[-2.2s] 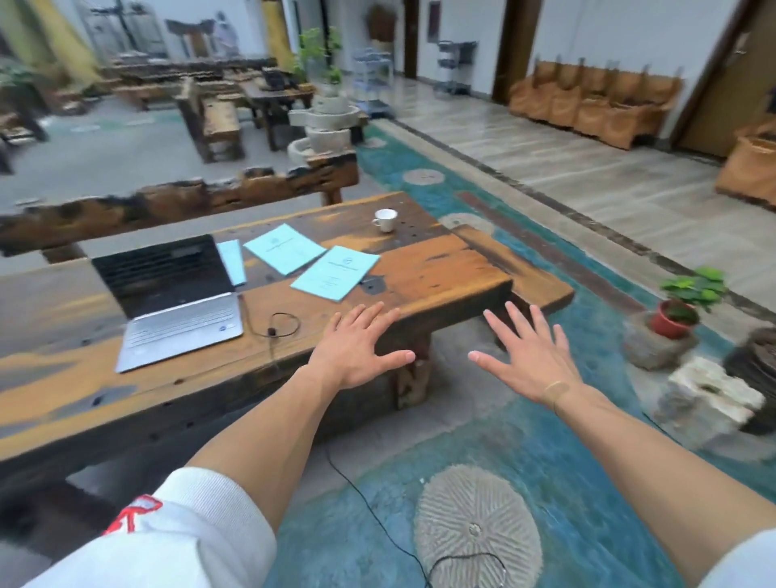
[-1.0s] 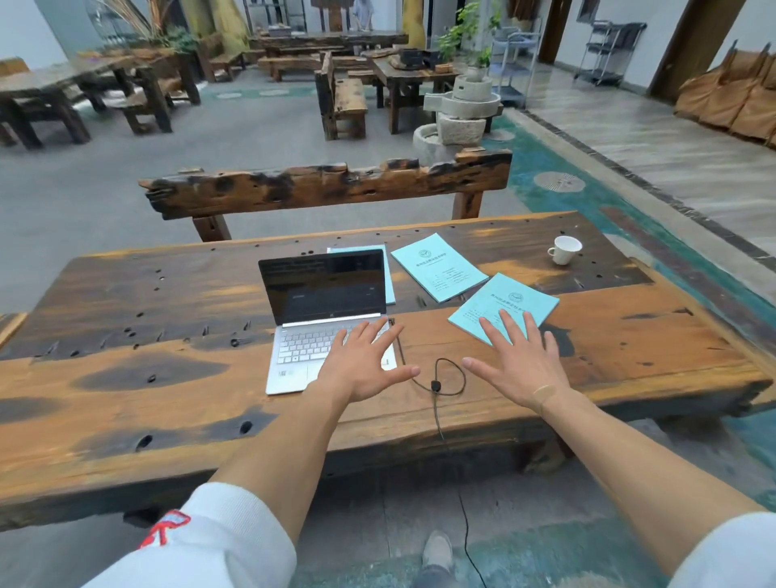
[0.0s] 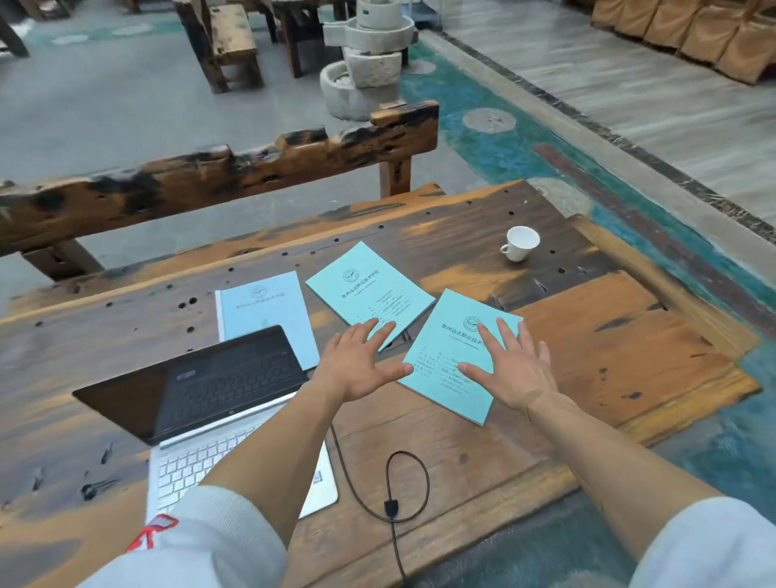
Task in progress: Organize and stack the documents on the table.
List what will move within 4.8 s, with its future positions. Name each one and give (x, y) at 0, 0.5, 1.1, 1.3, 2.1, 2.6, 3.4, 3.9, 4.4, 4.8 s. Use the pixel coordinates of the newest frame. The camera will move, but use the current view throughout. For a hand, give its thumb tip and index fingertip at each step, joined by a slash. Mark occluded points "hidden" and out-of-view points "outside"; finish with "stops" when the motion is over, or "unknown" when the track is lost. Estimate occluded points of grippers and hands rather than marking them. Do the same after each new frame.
teal booklet: (461, 354) (461, 354) (462, 350) (465, 353) (439, 308) (374, 293) (372, 296) (375, 291) (333, 266) (274, 292)
left hand: (410, 363)/(390, 319) (411, 352)/(399, 317) (431, 354)/(413, 337) (436, 351)/(416, 337) (404, 321)/(390, 314) (354, 315)/(343, 318) (352, 318)/(341, 322) (349, 302)/(341, 299) (297, 273)/(292, 264) (233, 299)/(237, 298)
right hand: (461, 360)/(482, 321) (455, 360)/(483, 338) (470, 370)/(495, 364) (480, 368)/(503, 366) (460, 306)/(463, 302) (397, 277)/(396, 272) (391, 276)/(398, 268) (395, 278)/(400, 278) (360, 256)/(366, 255) (305, 283)/(311, 278)

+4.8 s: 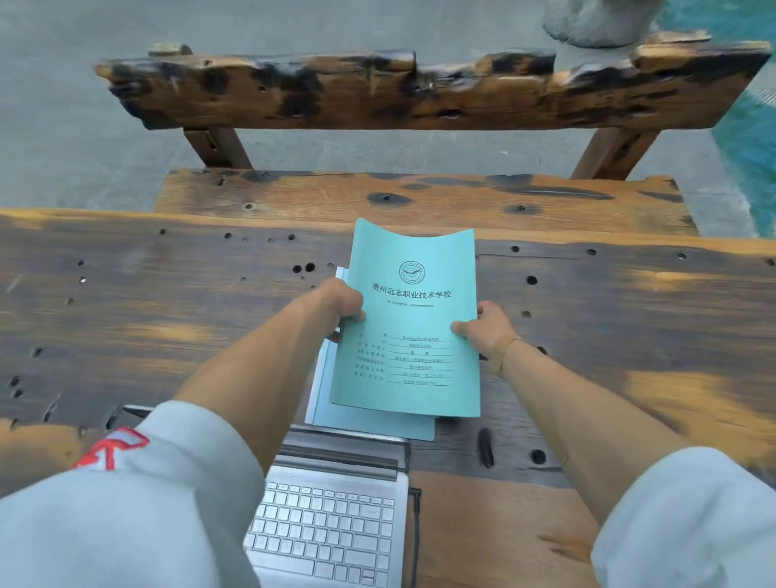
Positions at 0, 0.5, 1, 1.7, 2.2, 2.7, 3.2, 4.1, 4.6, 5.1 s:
teal booklet: (409, 320) (381, 347) (384, 347) (496, 319) (708, 486) outside outside outside outside outside
teal booklet: hidden hidden hidden hidden (727, 472) outside outside outside outside hidden
light blue booklet with white spine: (352, 394) (362, 369) (372, 344) (518, 382) outside (735, 546) outside outside outside hidden
left hand: (353, 314)/(358, 310) (331, 342)/(328, 343) (349, 343)/(340, 337) (450, 324)/(461, 287) (595, 482)/(598, 423) outside/(589, 557) outside/(585, 577) outside outside outside
right hand: (455, 325)/(465, 315) (429, 352)/(437, 344) (412, 349)/(445, 347) (529, 347)/(536, 338) (769, 523)/outside outside outside outside outside outside

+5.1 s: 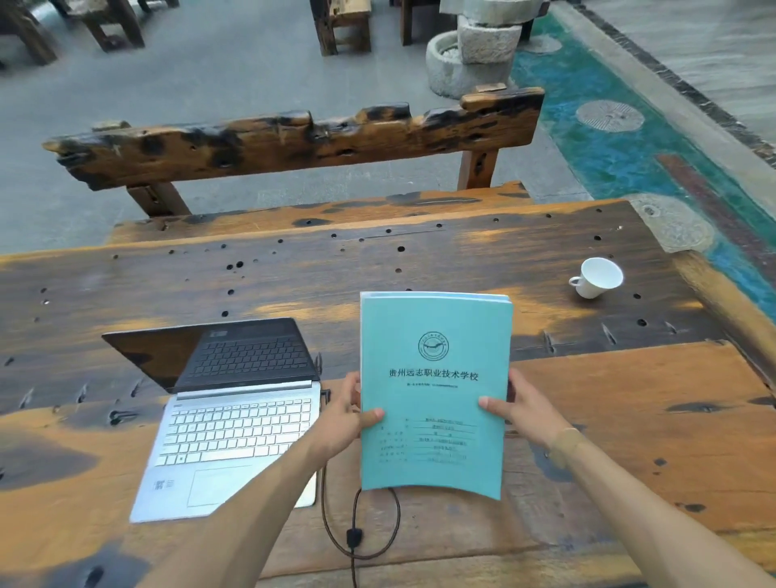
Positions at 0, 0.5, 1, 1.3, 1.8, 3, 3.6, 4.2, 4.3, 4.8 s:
teal booklet: (434, 394) (293, 489) outside outside outside outside outside outside outside outside
left hand: (378, 412)/(372, 383) (235, 502)/(223, 479) outside outside outside outside outside outside outside outside
right hand: (478, 400)/(480, 369) (347, 464)/(347, 426) outside/(23, 565) outside outside outside outside outside outside outside

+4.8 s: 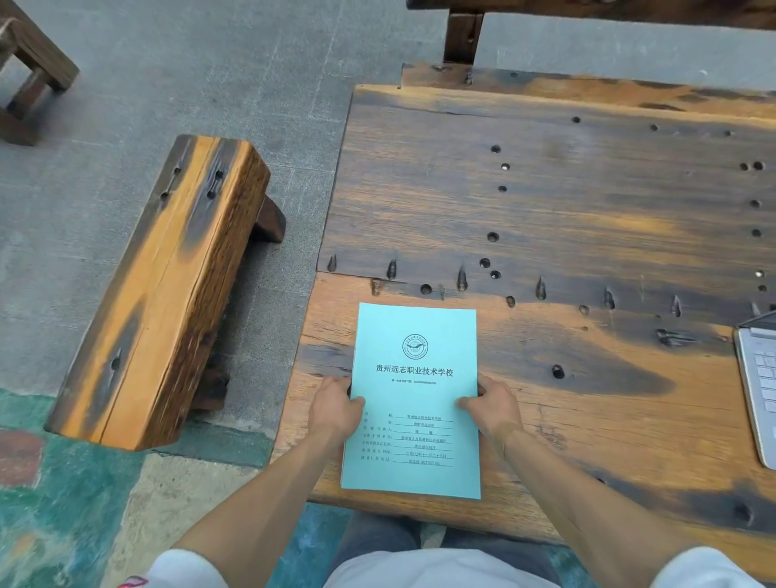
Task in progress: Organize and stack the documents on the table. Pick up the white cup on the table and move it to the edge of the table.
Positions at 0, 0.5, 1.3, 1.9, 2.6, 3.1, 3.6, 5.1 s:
teal booklet: (413, 396) (412, 397) (420, 412) (420, 412) hidden hidden hidden hidden
left hand: (356, 393)/(356, 378) (358, 395)/(354, 390) (442, 392)/(422, 333) outside outside outside outside outside
right hand: (463, 403)/(456, 380) (461, 410)/(457, 385) (554, 423)/(587, 370) outside outside unknown

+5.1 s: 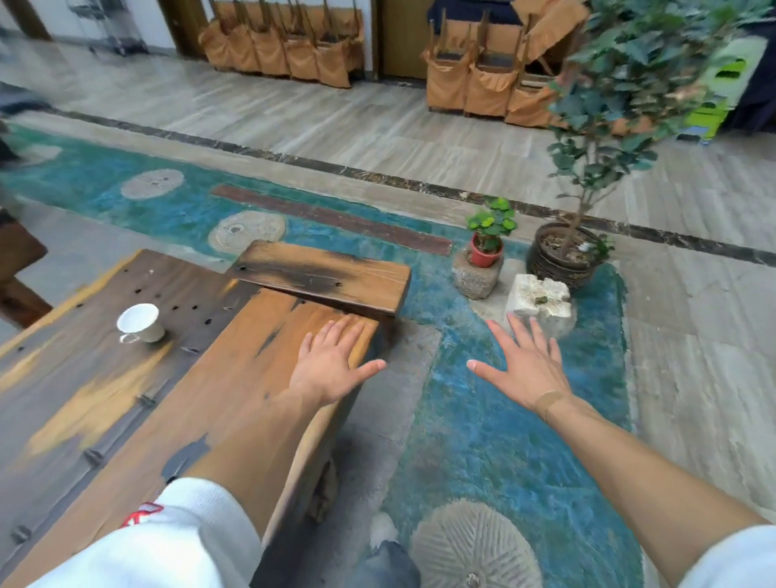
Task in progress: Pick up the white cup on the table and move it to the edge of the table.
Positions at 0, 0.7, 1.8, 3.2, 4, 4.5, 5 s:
white cup: (142, 324) (142, 324) (142, 324) (166, 290) (266, 284) (316, 297) (336, 320)
left hand: (380, 359)/(362, 319) (212, 313)/(180, 302) (129, 343)/(98, 347) (153, 305)/(149, 302) (264, 298)/(260, 297) (317, 311)/(311, 312) (333, 333)/(328, 336)
right hand: (469, 359)/(489, 317) (277, 274)/(280, 242) (169, 307)/(155, 290) (182, 298)/(160, 269) (283, 292)/(262, 266) (337, 300)/(309, 283) (355, 322)/(329, 307)

